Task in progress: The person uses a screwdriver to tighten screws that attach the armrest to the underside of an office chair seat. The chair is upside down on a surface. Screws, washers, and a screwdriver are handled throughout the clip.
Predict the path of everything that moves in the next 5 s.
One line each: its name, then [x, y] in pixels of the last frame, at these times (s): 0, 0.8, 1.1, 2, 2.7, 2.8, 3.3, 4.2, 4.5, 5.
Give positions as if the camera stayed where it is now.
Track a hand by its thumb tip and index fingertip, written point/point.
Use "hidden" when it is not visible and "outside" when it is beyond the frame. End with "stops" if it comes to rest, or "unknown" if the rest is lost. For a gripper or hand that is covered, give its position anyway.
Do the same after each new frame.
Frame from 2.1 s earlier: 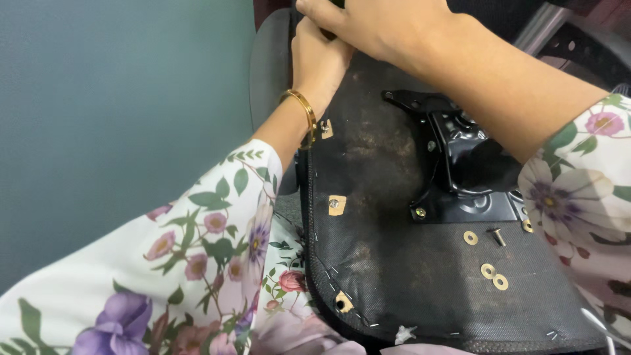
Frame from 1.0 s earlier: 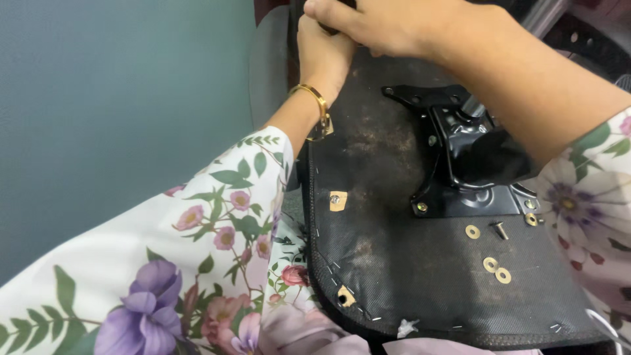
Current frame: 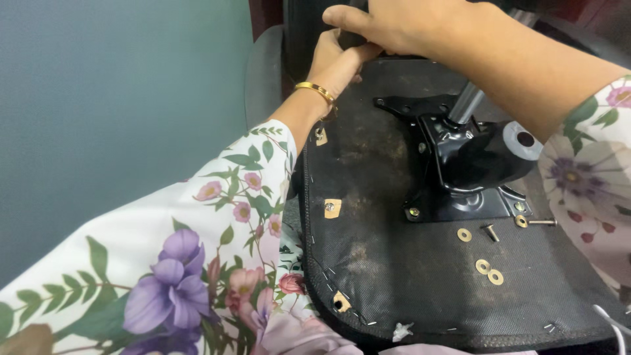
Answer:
black-handled screwdriver: [350, 39] [353, 62] [378, 157] [364, 122] [354, 116] [352, 118] [342, 120] [354, 172] [368, 173] [364, 180]
left hand: [377, 45]/[371, 45] [364, 100]/[352, 73] [295, 105]/[285, 52] [288, 100]/[273, 59] [287, 98]/[274, 58] [287, 98]/[273, 56] [289, 96]/[275, 56] [328, 138]/[329, 111] [331, 144]/[325, 129] [325, 136]/[304, 137]
right hand: [358, 33]/[345, 18] [351, 31]/[383, 28] [399, 172]/[400, 142] [372, 140]/[377, 116] [364, 136]/[365, 112] [363, 132]/[359, 105] [354, 131]/[344, 110] [389, 205]/[371, 162] [400, 207]/[381, 164] [390, 210]/[376, 174]

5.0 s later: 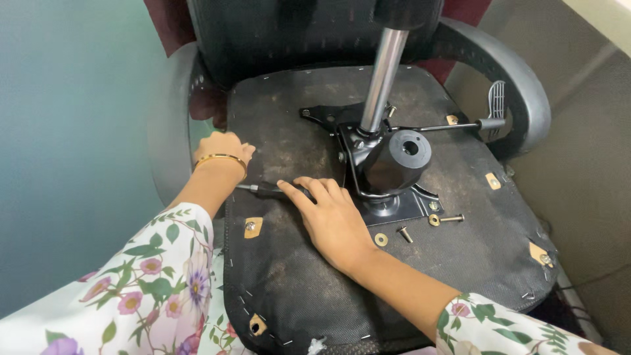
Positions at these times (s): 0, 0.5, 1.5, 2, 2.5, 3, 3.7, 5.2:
black-handled screwdriver: [273, 189] [272, 191] [271, 192] [272, 192] [271, 191] [271, 191] [283, 180] [293, 175]
left hand: [248, 149]/[229, 154] [248, 154]/[237, 149] [244, 159]/[237, 157] [243, 160]/[239, 154] [242, 161]/[237, 156] [244, 158]/[237, 155] [276, 109]/[262, 83] [261, 150]/[254, 153]
right hand: [305, 213]/[283, 182] [301, 212]/[282, 183] [300, 212]/[282, 183] [301, 212]/[283, 183] [301, 211]/[282, 183] [301, 211]/[282, 182] [302, 205]/[294, 171] [316, 182]/[326, 168]

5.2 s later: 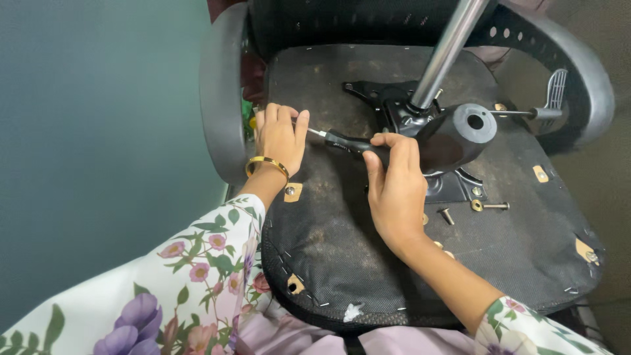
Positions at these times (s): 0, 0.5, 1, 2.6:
black-handled screwdriver: [345, 143] [339, 89] [293, 48] hidden
left hand: [305, 115]/[296, 118] [298, 109]/[296, 111] [291, 109]/[289, 103] [289, 107]/[287, 108]
right hand: [368, 154]/[381, 140] [351, 79]/[380, 51] [276, 6]/outside unknown

